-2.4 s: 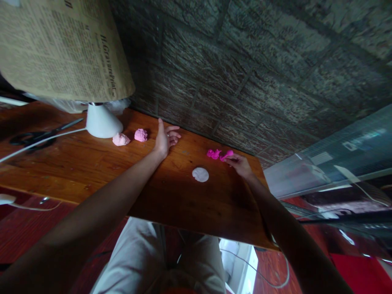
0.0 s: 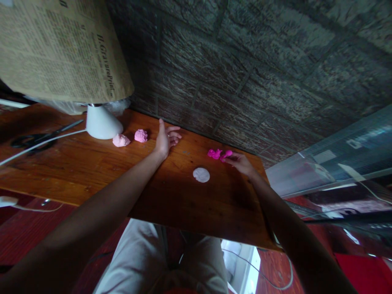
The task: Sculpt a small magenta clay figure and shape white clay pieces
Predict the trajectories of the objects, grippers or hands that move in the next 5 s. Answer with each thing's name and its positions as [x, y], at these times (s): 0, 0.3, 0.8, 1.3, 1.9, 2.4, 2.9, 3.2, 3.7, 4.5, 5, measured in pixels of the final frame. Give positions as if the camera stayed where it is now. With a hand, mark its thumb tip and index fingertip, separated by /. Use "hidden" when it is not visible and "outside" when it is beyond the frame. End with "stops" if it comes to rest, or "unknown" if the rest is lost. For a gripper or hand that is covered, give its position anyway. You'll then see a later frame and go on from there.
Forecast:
white clay piece: [201, 175] [201, 175] [201, 175] [201, 175] [201, 175] [201, 174] [203, 161] [201, 162] [203, 159] [203, 159] [204, 162]
left hand: [158, 116]/[180, 129] [158, 116]/[180, 129] [158, 116]/[180, 129] [159, 117]/[180, 129] [160, 117]/[180, 129] [191, 132]/[192, 146] [205, 163]/[200, 165] [203, 162]/[197, 166] [206, 159]/[198, 163] [208, 160]/[194, 166] [208, 155]/[192, 166]
right hand: [223, 160]/[221, 159] [223, 160]/[221, 159] [223, 159]/[220, 158] [222, 160]/[220, 158] [230, 166]/[229, 165] [198, 181]/[198, 175] [201, 165]/[201, 159] [203, 165]/[199, 158] [207, 162]/[201, 157] [209, 158]/[206, 163] [205, 163]/[199, 160]

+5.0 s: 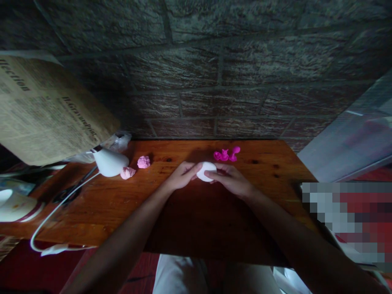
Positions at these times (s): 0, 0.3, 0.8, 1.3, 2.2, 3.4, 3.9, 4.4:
white clay piece: [206, 171] [220, 180] hidden hidden hidden hidden [222, 200] hidden
left hand: [203, 164]/[195, 179] [187, 150]/[195, 168] [180, 147]/[192, 165] [176, 147]/[190, 163] [167, 144]/[185, 159] [155, 142]/[174, 150] [157, 142]/[176, 150] [159, 142]/[177, 150]
right hand: [205, 173]/[201, 170] [214, 184]/[207, 175] [186, 190]/[187, 174] [179, 194]/[180, 170] [206, 224]/[199, 193] [200, 229]/[196, 191] [214, 196]/[206, 182] [204, 196]/[199, 182]

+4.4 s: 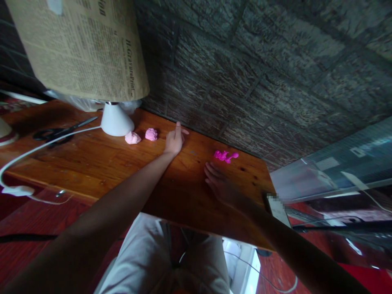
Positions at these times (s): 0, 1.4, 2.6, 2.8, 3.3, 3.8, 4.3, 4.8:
left hand: [177, 121]/[189, 135] [174, 120]/[187, 133] [172, 120]/[186, 133] [172, 120]/[186, 133] [172, 119]/[185, 132] [169, 120]/[184, 132] [165, 119]/[182, 130] [168, 119]/[183, 132]
right hand: [203, 181]/[199, 169] [183, 171]/[187, 145] [205, 180]/[199, 169] [190, 183]/[193, 165] [176, 160]/[187, 140] [187, 178]/[195, 155] [177, 171]/[186, 149] [219, 186]/[213, 174]

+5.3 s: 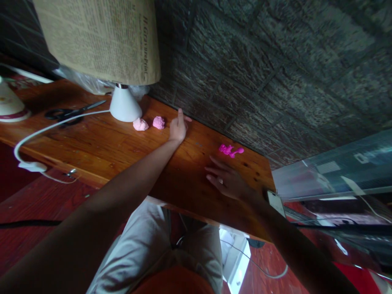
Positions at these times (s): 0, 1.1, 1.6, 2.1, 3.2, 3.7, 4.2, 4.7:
white clay piece: [220, 180] hidden hidden hidden hidden hidden [201, 165] [200, 163]
right hand: [209, 176]/[204, 169] [196, 180]/[200, 152] [193, 172]/[197, 146] [185, 158]/[193, 139] [192, 173]/[202, 149] [186, 159]/[195, 140] [181, 144]/[191, 131] [189, 161]/[195, 145]

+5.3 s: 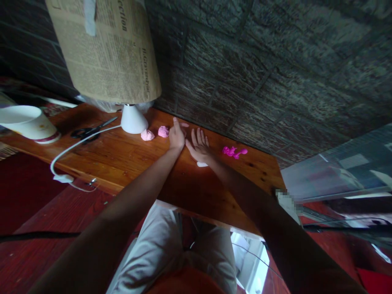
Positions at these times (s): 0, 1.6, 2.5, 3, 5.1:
white clay piece: [203, 164] [202, 169] [212, 182] [213, 183] [208, 187]
right hand: [184, 142]/[193, 131] [188, 149]/[197, 138] [187, 186]/[199, 161] [191, 189]/[199, 166] [211, 179]/[213, 159]

